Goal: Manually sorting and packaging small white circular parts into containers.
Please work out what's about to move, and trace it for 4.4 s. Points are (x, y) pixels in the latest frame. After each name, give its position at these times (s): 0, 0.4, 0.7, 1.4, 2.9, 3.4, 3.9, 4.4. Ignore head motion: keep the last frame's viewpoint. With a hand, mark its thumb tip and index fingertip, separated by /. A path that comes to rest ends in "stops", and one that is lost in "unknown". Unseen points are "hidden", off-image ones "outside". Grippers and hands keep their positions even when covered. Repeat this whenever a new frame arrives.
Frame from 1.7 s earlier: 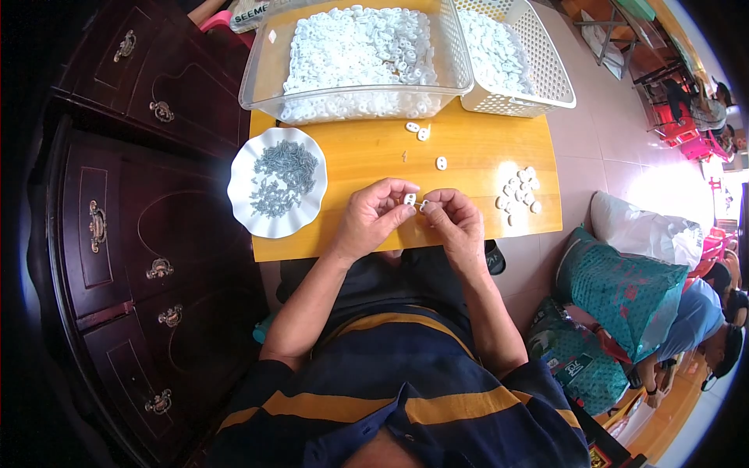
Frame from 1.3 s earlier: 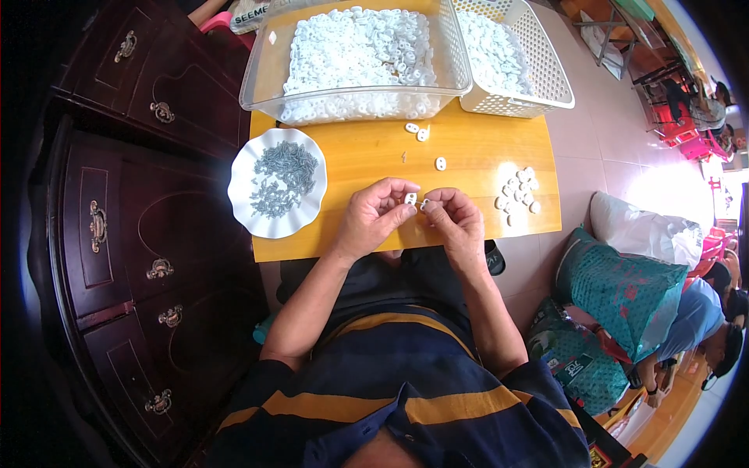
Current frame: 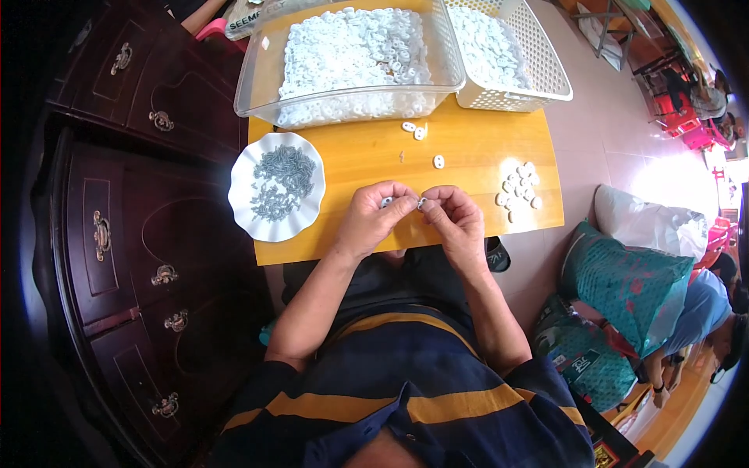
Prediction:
white two-hole plastic toggle shell: (386, 202) hidden hidden hidden (369, 223) (370, 223) (364, 208) (378, 208)
small white plastic toggle insert: (421, 204) (440, 197) (439, 197) hidden (407, 219) (408, 220) (408, 215) (426, 204)
tiny metal spring: hidden (395, 228) hidden hidden hidden hidden (403, 212) (422, 200)
left hand: (415, 198)/(418, 201) (390, 215)/(388, 205) (393, 237)/(393, 227) (400, 223)/(397, 221) (396, 215)/(398, 217) (398, 217)/(398, 219) (374, 212)/(388, 204) (381, 210)/(392, 201)
right hand: (426, 205)/(425, 198) (442, 197)/(441, 192) (443, 196)/(442, 190) (413, 227)/(407, 225) (409, 221)/(409, 213) (408, 221)/(414, 216) (411, 216)/(421, 211) (429, 204)/(438, 201)

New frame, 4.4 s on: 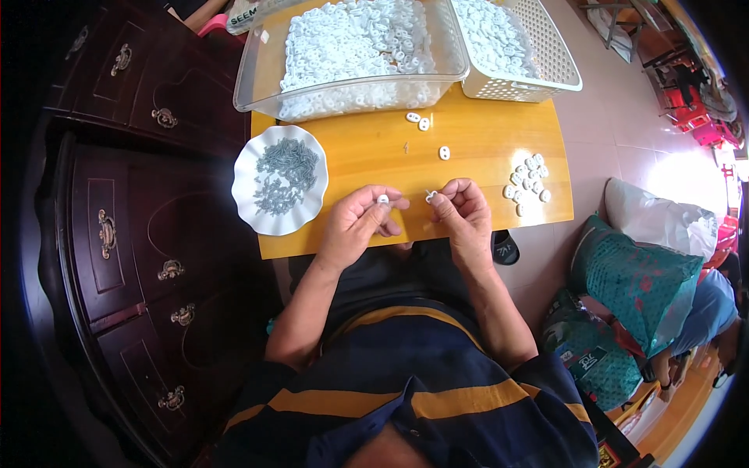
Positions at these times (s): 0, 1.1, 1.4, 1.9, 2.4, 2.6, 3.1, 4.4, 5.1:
white two-hole plastic toggle shell: (383, 200) (397, 206) (399, 207) (401, 211) (407, 218) (406, 218) (404, 218) (427, 211) (455, 213)
small white plastic toggle insert: (432, 197) (417, 209) (415, 212) (415, 214) (415, 219) (414, 220) (411, 221) (433, 210) hidden
tiny metal spring: (427, 192) (410, 206) (408, 210) (409, 213) hidden hidden hidden hidden hidden
left hand: (385, 203)/(397, 193) (403, 217)/(405, 195) (403, 219)/(405, 197) (404, 223)/(409, 201) (409, 229)/(415, 209) (410, 230)/(416, 209) (408, 231)/(414, 211) (426, 216)/(433, 196) (454, 217)/(464, 203)
right hand: (434, 196)/(443, 193) (423, 206)/(429, 198) (418, 210)/(425, 200) (419, 212)/(424, 202) (420, 214)/(424, 205) (418, 216)/(422, 205) (417, 218)/(420, 207) (446, 203)/(438, 198) (469, 205)/(462, 202)

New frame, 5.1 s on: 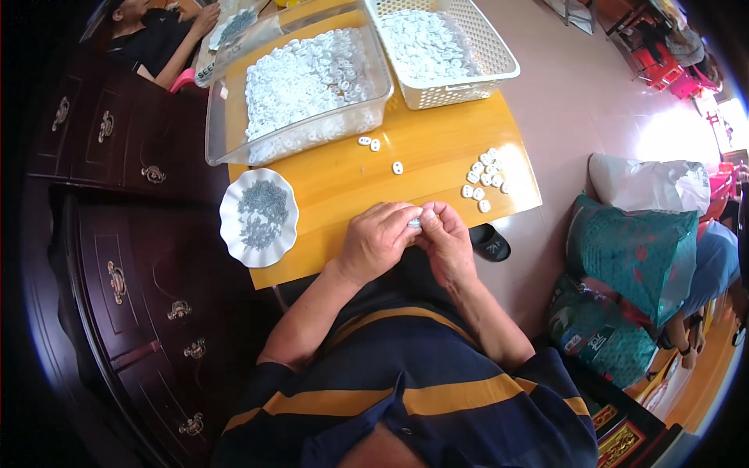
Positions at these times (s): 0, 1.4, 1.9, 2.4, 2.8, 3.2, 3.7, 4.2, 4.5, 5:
bunch of assembled white toggles: (486, 179) (486, 179) (490, 172) (492, 169) (493, 169) (486, 203) (501, 228) hidden hidden hidden
left hand: (413, 226)/(418, 211) (489, 260)/(507, 237) (475, 233)/(485, 196) (482, 240)/(496, 215) (477, 225)/(485, 194) (506, 209)/(511, 173) (512, 208)/(521, 188) (521, 266)/(528, 250) (523, 266)/(538, 250) (472, 68)/(484, 49)
right hand: (428, 212)/(422, 211) (493, 225)/(481, 217) (489, 215)/(472, 204) (483, 219)/(468, 213) (483, 219)/(468, 213) (487, 218)/(474, 214) (508, 206)/(497, 197) (515, 232)/(510, 225) (520, 231)/(514, 223) (527, 45)/(513, 41)

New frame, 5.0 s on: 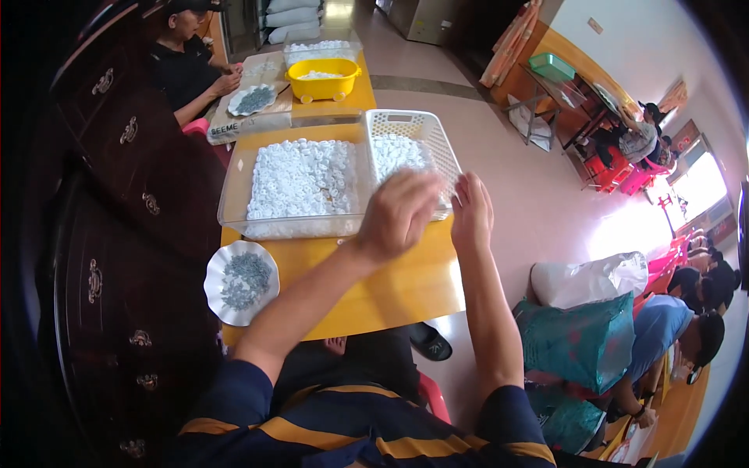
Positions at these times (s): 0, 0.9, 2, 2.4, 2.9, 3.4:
left hand: (434, 203)/(444, 190) (375, 372)/(381, 373) (368, 354)/(375, 359) (368, 352)/(375, 357) (373, 352)/(379, 356) (385, 359)/(387, 363)
right hand: (478, 180)/(469, 175) (420, 399)/(424, 387) (438, 401)/(439, 391) (438, 395)/(438, 385) (448, 384)/(448, 375) (442, 388)/(442, 379)

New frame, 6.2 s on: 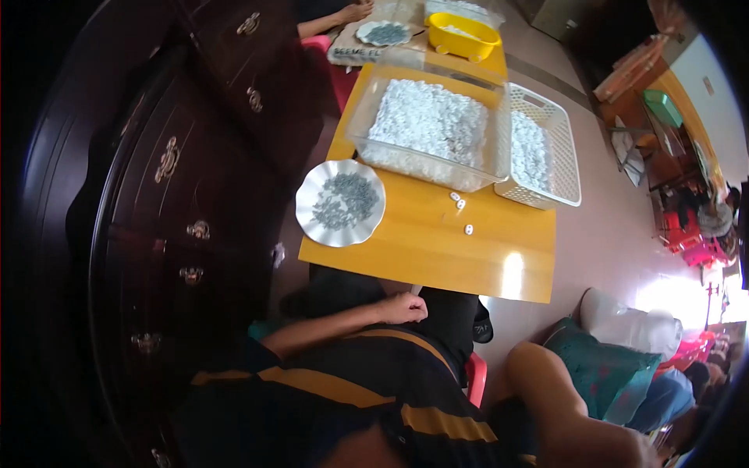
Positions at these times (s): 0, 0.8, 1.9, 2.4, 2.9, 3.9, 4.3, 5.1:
handful of white plastic toggle parts: hidden hidden hidden hidden (449, 154) (428, 88) (425, 97) (450, 228)
left hand: (425, 314)/(423, 315) (343, 214)/(345, 191) (426, 144)/(427, 134) (439, 167)/(444, 137) (440, 168)/(454, 146) (437, 65)/(434, 74) (433, 72)/(432, 84) (454, 226)/(452, 217)

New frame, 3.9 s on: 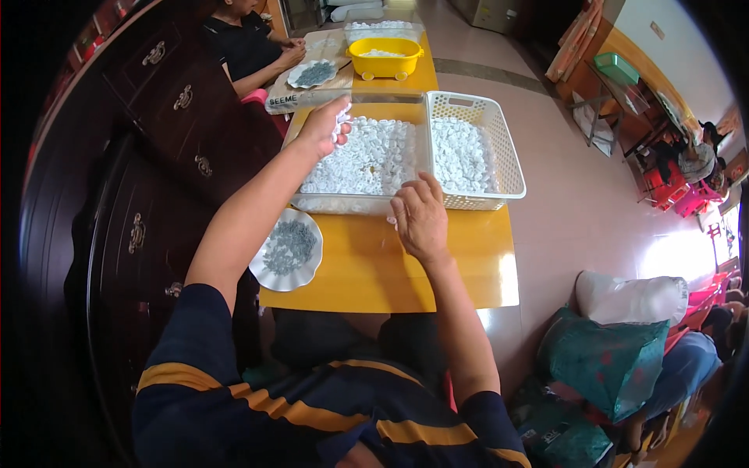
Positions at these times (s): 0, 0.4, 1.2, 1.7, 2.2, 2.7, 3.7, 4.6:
handful of white plastic toggle parts: (342, 122) (339, 132) (390, 251) (395, 259) stops
left hand: (348, 97)/(349, 106) (344, 104)/(347, 116) (397, 249)/(392, 240) (402, 259)/(396, 252) (383, 270)/(380, 251) (370, 260)/(371, 243) (372, 249)/(380, 233) (370, 252)/(379, 236)
right hand: (398, 198)/(401, 196) (399, 202)/(403, 198) (412, 283)/(416, 274) (403, 282)/(417, 264) (399, 276)/(415, 253) (384, 282)/(400, 255) (428, 273)/(433, 258) (402, 283)/(408, 279)

